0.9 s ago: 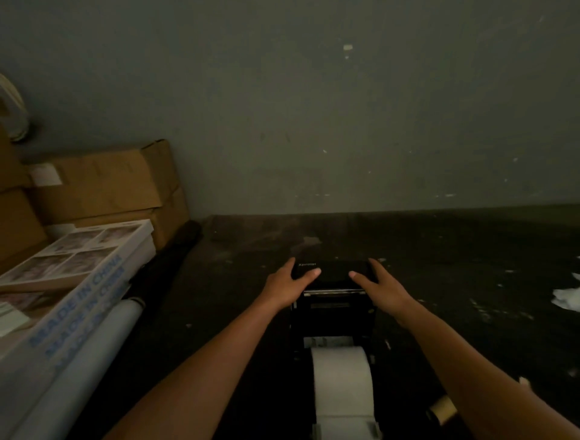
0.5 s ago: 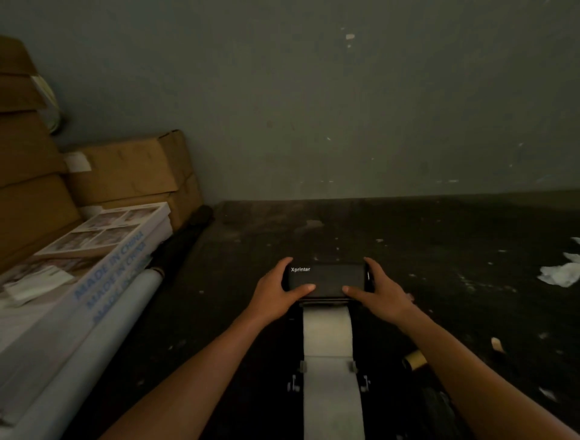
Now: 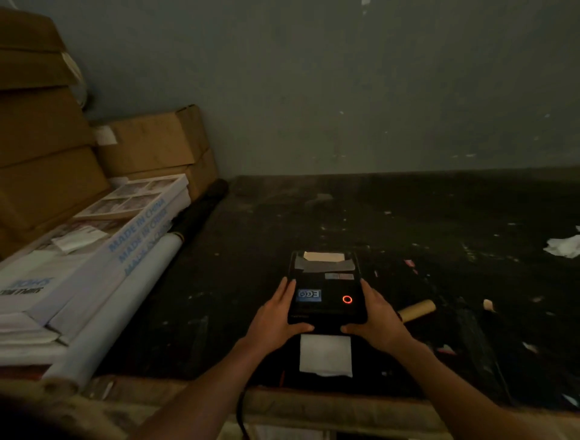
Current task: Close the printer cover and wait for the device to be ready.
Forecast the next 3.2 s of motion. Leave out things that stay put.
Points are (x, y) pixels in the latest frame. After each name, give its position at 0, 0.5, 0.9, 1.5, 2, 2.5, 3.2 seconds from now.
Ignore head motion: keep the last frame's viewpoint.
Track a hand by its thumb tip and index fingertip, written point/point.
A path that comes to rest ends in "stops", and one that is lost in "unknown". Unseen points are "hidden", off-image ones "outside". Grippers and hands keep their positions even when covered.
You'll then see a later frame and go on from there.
left hand: (312, 326)/(294, 276) (317, 324)/(285, 284) stops

